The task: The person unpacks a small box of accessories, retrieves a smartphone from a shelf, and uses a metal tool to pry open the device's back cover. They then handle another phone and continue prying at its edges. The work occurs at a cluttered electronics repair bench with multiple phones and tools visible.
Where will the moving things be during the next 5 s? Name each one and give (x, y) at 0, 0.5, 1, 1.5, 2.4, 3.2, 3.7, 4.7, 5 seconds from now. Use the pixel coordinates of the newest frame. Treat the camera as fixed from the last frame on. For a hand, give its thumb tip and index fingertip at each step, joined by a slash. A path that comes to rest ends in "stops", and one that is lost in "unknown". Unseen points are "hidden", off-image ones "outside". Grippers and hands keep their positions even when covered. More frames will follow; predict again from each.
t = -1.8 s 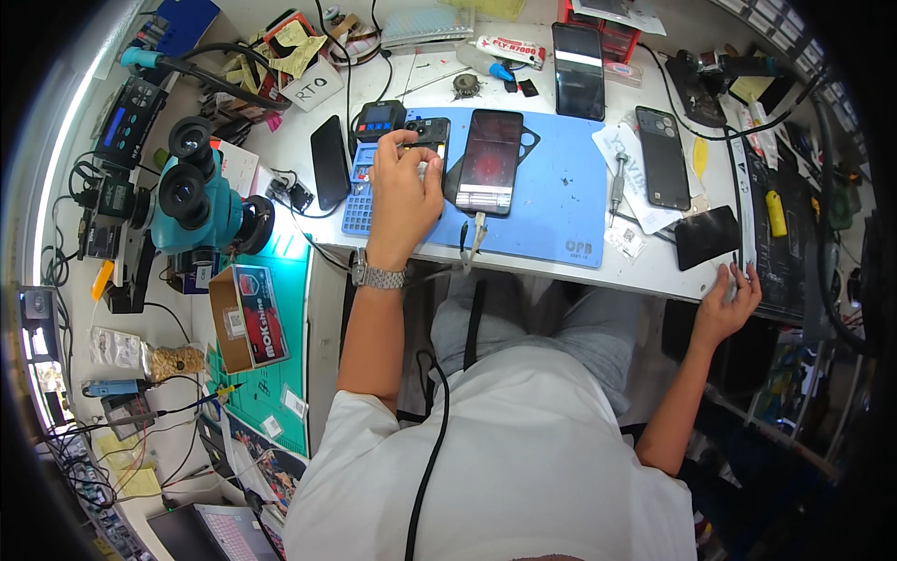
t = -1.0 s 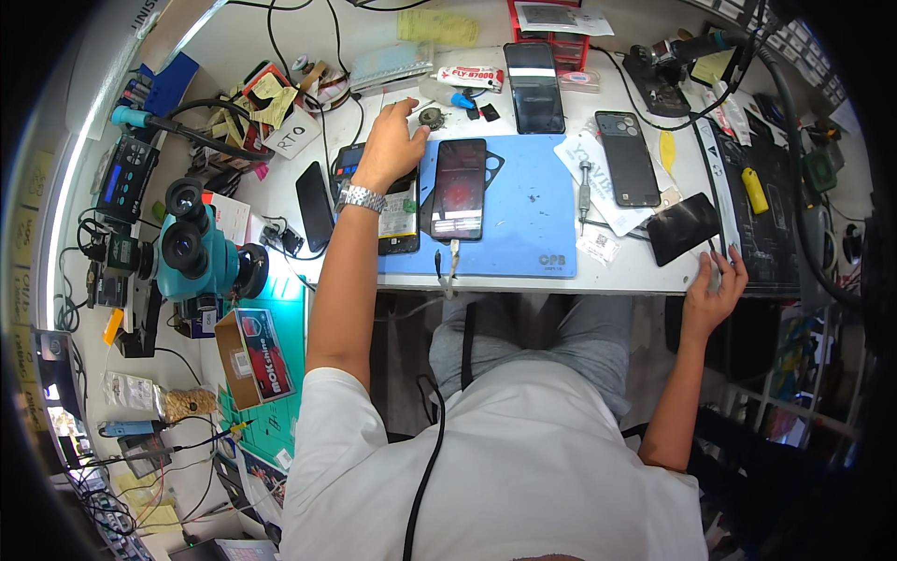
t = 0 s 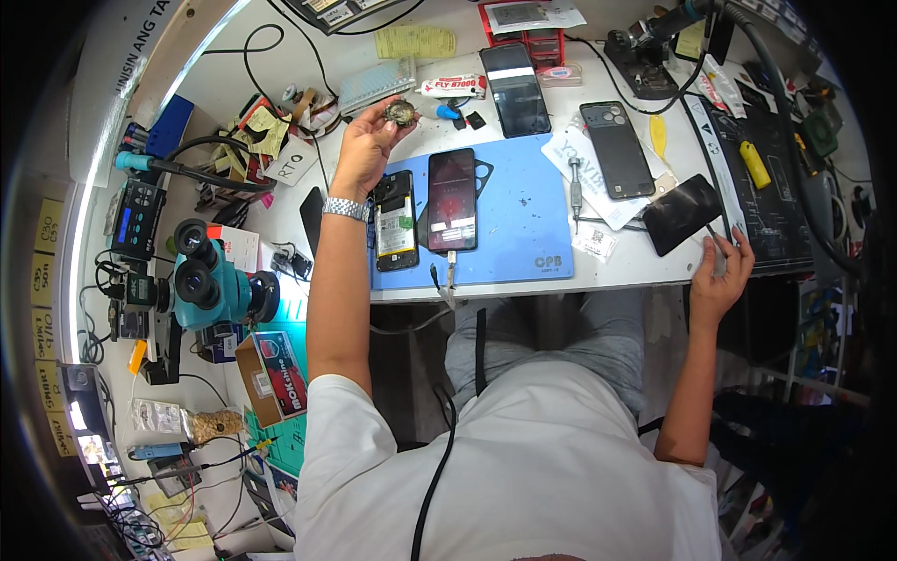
small round metal tin: (401, 114) (399, 111) (404, 134) (411, 138) stops
smartphone with exposed battery: (395, 220) (395, 220) (395, 220) (395, 220) (395, 220) (395, 220) (395, 220) (402, 199) (401, 194)
thin metal pry tool: (716, 238) (716, 238) (713, 242) (709, 243) (665, 268) (575, 265) (581, 265) (573, 272) (572, 270)
left hand: (397, 123)/(401, 101) (392, 119)/(402, 106) (395, 144)/(402, 121) (394, 136)/(392, 105) (379, 255)/(366, 244) (392, 275)/(382, 265) (391, 252)/(377, 244) (416, 219)/(384, 218) (407, 211)/(383, 214)
right hand: (709, 241)/(716, 235) (709, 241)/(715, 235) (706, 243)/(712, 237) (704, 245)/(710, 238) (667, 241)/(673, 233) (580, 229)/(579, 222) stops

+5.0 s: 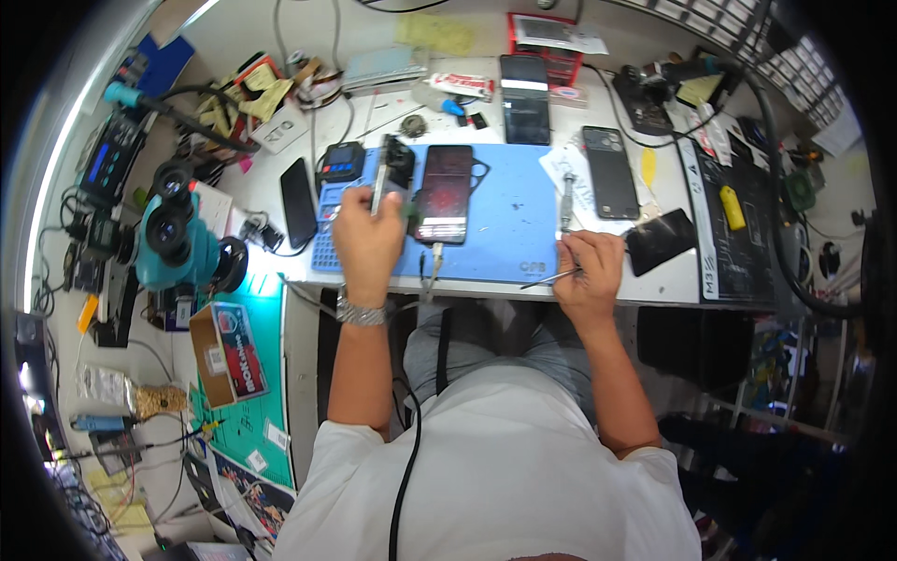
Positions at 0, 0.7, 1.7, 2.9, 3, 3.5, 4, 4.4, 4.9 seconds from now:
smartphone with exposed battery: (392, 180) (383, 243) (470, 231) (511, 239) (509, 240) (487, 249) (488, 237) (521, 213) (516, 205)
dark phone back cover: (610, 173) (605, 167) (583, 163) (519, 238) (518, 239) (487, 249) (491, 237) hidden hidden
thin metal pry tool: (552, 278) (595, 198) (657, 242) (571, 274) (571, 273) (571, 282) (593, 272) (710, 278) (650, 281)
left hand: (395, 198)/(368, 197) (389, 244)/(390, 209) (507, 265)/(483, 223) (517, 284)/(503, 234) (515, 285)/(502, 235) (504, 278)/(494, 239) (496, 248)/(490, 227) (531, 246)/(498, 199) (528, 236)/(496, 194)
right hand: (564, 246)/(567, 237) (599, 211)/(617, 204) (617, 217)/(612, 222) (519, 297)/(520, 305) (518, 298)/(519, 307) (517, 298)/(518, 305) (592, 272)/(597, 271) (702, 263)/(703, 268) (658, 291)/(660, 288)

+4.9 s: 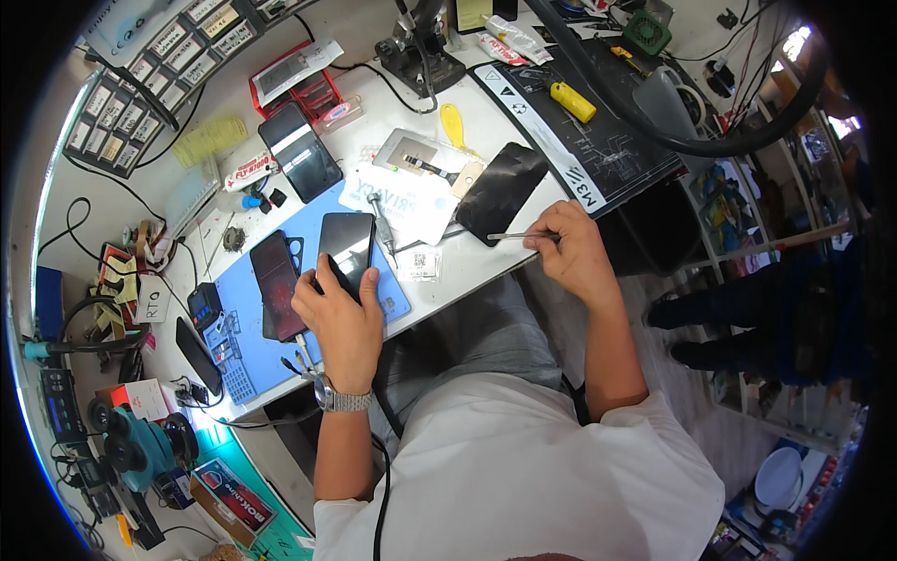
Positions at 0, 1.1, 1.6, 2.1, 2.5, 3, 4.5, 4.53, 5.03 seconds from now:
smartphone with exposed battery: (343, 257) (343, 275) stops
thin metal pry tool: (521, 236) (563, 177) (560, 172) (560, 162) (563, 165) hidden hidden hidden hidden
left hand: (371, 276)/(322, 258) (251, 379)/(235, 363) (251, 370)/(235, 357) (259, 412)/(249, 393) (397, 501)/(377, 505) (425, 505)/(407, 522) (417, 503)/(394, 495) (414, 503)/(393, 495) (398, 498)/(392, 487)
right hand: (536, 239)/(535, 235) (566, 175)/(562, 166) (561, 171)/(558, 163) (564, 164)/(563, 157) (552, 164)/(556, 159) (584, 160)/(584, 143) (545, 115)/(552, 100) (542, 117)/(549, 101) (454, 268)/(447, 252)

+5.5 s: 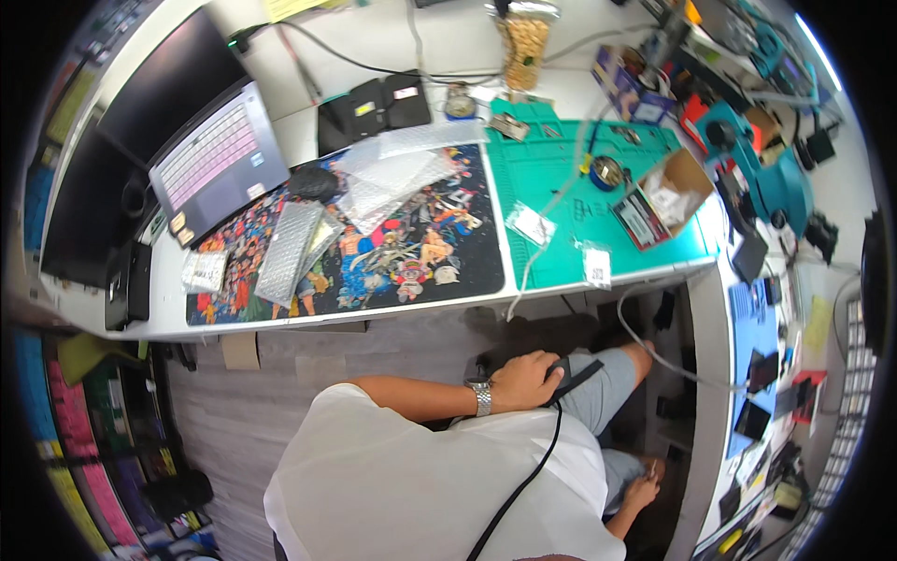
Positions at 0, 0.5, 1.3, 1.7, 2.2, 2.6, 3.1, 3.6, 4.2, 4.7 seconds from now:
small plastic bag with QR label: (597, 265) (597, 265) (597, 265) (590, 257) (528, 211) (526, 228) stops
small phone circuit board: (509, 128) (509, 128) (509, 128) (509, 128) (509, 128) (499, 123) (493, 131) (502, 135) (458, 136) (458, 137)
left hand: (559, 372)/(555, 359) (557, 366)/(545, 365) (614, 358)/(617, 338) (587, 279)/(597, 260) (537, 200)/(528, 186) (504, 137)/(487, 111) (500, 137)/(475, 115) (495, 149)/(491, 121) (455, 145)/(442, 125) (516, 147)/(538, 138)

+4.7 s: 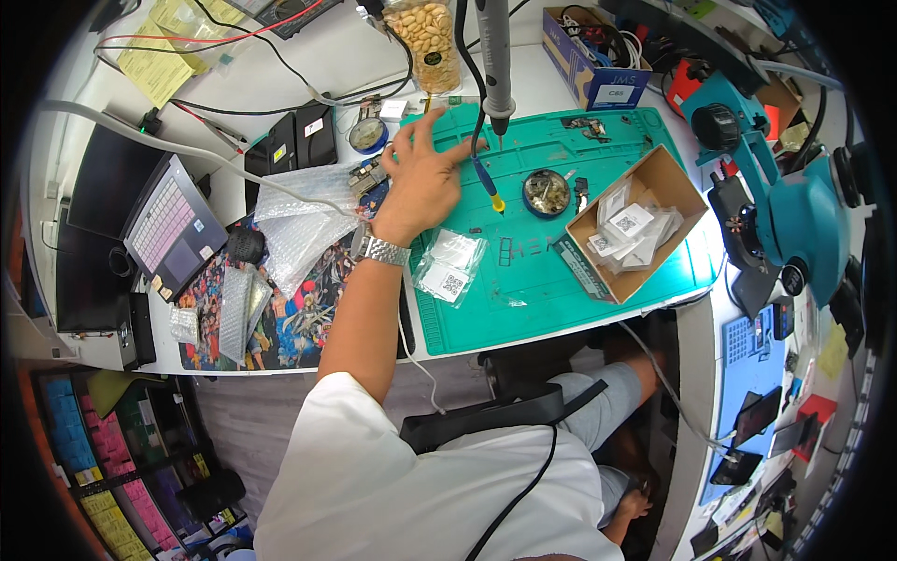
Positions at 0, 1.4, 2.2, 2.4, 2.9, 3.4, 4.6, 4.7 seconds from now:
open cardboard box of small packets: (632, 224) (632, 224) (556, 148) (498, 103) (471, 94) (479, 117) stops
small black phone component: (580, 192) (580, 192) (580, 192) (580, 192) (580, 192) (580, 192) (598, 169) (596, 166)
left hand: (443, 170)/(471, 152) (586, 343)/(555, 196) (544, 229)/(488, 175) (500, 178)/(416, 127) (482, 157)/(399, 120) (486, 172)/(448, 143) (612, 182)/(615, 173) (607, 178)/(609, 171)

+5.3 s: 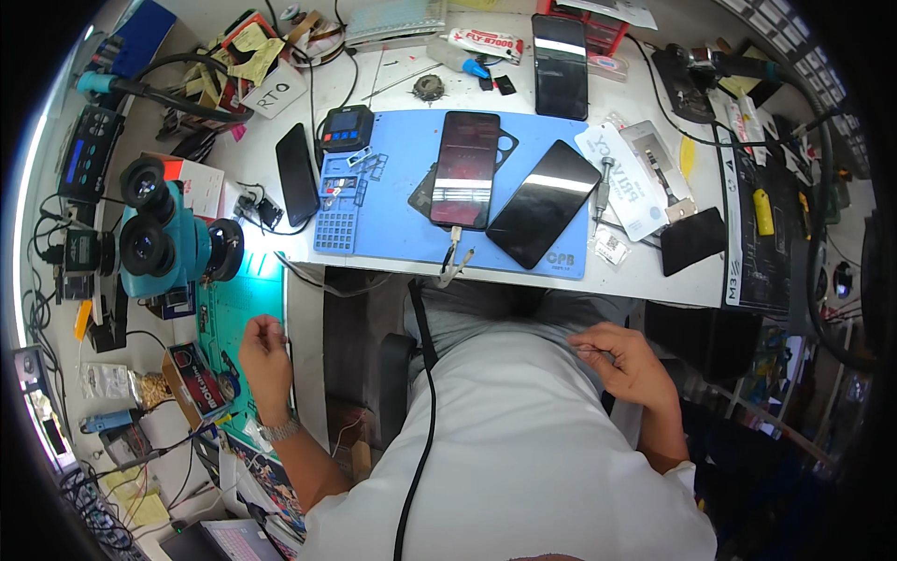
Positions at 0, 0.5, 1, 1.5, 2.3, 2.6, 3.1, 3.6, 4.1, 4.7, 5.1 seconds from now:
smartphone with exposed battery: (544, 203) (544, 203) (554, 186) (524, 187) (525, 198) (518, 195) (496, 198) (441, 207) (438, 194) (402, 196) (403, 202)
dark phone back cover: hidden hidden hidden hidden (541, 197) (551, 199) (540, 198) (544, 189) (512, 201) (469, 202) (471, 208)
thin metal pry tool: (596, 351) (502, 343) (565, 253) (592, 274) (592, 247) (604, 240) (618, 238) (623, 232) (625, 195) (565, 242) (581, 219)
small black phone component: (332, 309) (508, 305) hidden hidden hidden hidden hidden hidden hidden hidden hidden
left hand: (275, 321)/(276, 324) (503, 306)/(485, 291) (551, 238)/(520, 170) (548, 211)/(500, 175) (551, 249)/(530, 204) (548, 244)/(525, 198) (517, 242)/(506, 201) (467, 227)/(472, 178) (492, 197)/(487, 148) (464, 200)/(449, 157) (469, 211)/(451, 163)
right hand: (582, 354)/(570, 338) (528, 322)/(524, 311) (585, 266)/(585, 255) (567, 267)/(577, 227) (554, 284)/(547, 223) (565, 275)/(557, 218) (581, 265)/(573, 214) (599, 245)/(579, 206) (610, 200)/(579, 191) (586, 251)/(588, 247) (599, 236)/(603, 232)

